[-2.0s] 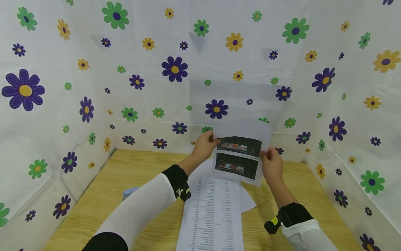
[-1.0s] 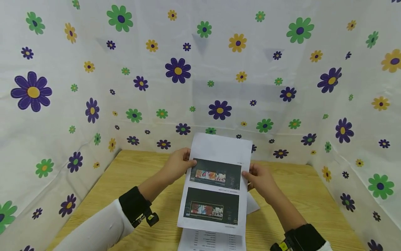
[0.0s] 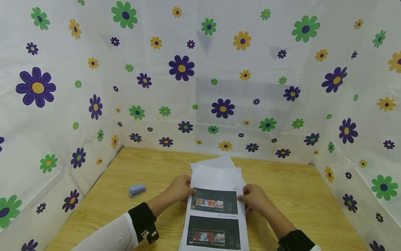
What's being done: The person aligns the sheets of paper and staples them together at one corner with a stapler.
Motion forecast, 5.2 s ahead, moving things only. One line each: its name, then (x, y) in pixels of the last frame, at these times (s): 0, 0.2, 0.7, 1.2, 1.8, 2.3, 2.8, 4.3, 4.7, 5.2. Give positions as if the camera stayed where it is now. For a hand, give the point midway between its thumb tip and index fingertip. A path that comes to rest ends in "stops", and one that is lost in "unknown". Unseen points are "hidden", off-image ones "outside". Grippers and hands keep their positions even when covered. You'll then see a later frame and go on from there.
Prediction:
blank white sheet: (219, 162) (219, 162) (219, 162) (219, 162) (219, 162) (219, 162) (219, 162) (224, 170) (225, 171) (225, 167)
left hand: (189, 185) (188, 189) (187, 192) (188, 188) (189, 188) (186, 181) (184, 170) (186, 163) (188, 161) (190, 158)
right hand: (231, 192) (231, 194) (232, 196) (234, 195) (234, 192) (238, 186) (241, 180) (243, 188) (239, 184) (240, 177)

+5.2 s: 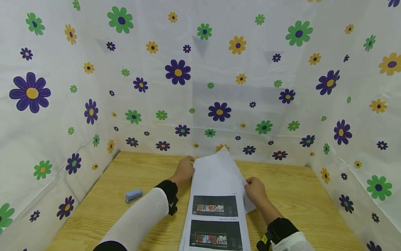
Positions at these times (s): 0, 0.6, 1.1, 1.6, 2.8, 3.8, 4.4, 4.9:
blank white sheet: (222, 169) (221, 162) (225, 155) (230, 149) (220, 170) (216, 210) (215, 214) (216, 216)
left hand: (187, 162) (193, 160) (197, 154) (200, 142) (189, 148) (186, 188) (187, 193) (187, 194)
right hand: (238, 180) (240, 170) (243, 165) (244, 162) (239, 163) (232, 194) (231, 201) (234, 202)

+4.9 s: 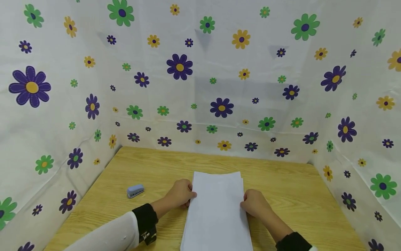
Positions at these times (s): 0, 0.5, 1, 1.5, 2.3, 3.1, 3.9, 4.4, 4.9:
stack of paper sheets: hidden hidden hidden (216, 211) (215, 204) (222, 157) (223, 157) (220, 165) (223, 154)
left hand: (189, 190) (188, 190) (186, 186) (187, 192) (188, 181) (190, 144) (193, 150) (192, 157) (193, 152)
right hand: (235, 199) (236, 201) (235, 199) (234, 199) (232, 192) (240, 148) (236, 156) (234, 162) (236, 159)

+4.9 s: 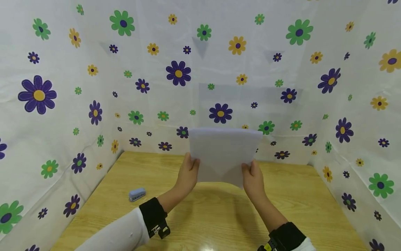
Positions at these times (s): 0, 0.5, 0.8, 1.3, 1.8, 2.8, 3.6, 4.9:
stack of paper sheets: (222, 156) (220, 168) (221, 160) (220, 169) (219, 162) (216, 200) (216, 198) (216, 187)
left hand: (193, 154) (191, 168) (191, 162) (190, 169) (189, 166) (188, 190) (187, 186) (187, 193)
right hand: (235, 161) (232, 172) (233, 165) (231, 173) (232, 170) (229, 198) (229, 188) (204, 207)

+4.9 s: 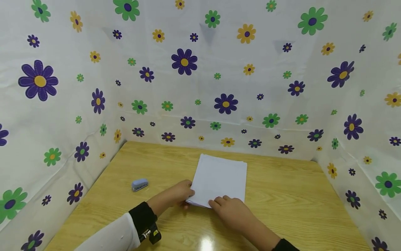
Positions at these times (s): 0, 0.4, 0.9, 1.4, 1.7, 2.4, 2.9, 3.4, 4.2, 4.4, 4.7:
small light blue stapler: (140, 185) (140, 185) (140, 185) (140, 185) (145, 187) (157, 192) (177, 193) (183, 192) (185, 188) (184, 185) (186, 185)
left hand: (189, 185) (189, 187) (190, 186) (163, 176) (144, 179) (153, 183) (171, 189) (177, 189) (178, 184) (177, 182) (180, 180)

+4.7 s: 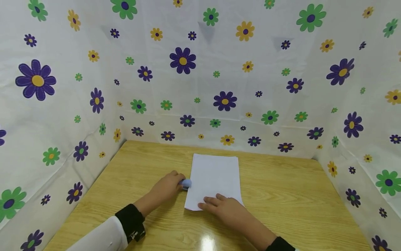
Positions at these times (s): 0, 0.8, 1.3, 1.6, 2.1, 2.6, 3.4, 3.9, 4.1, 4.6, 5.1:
small light blue stapler: (185, 183) (186, 198) (186, 201) (186, 204) (187, 206) hidden hidden hidden hidden hidden (187, 207)
left hand: (179, 179) (179, 195) (179, 198) (178, 201) (179, 202) (199, 196) (204, 195) (205, 194) (205, 195) (203, 190) (185, 198)
right hand: (200, 202) (200, 199) (205, 200) (207, 200) (207, 201) (207, 205) (207, 205) (208, 205) (207, 205) (207, 203) (210, 203)

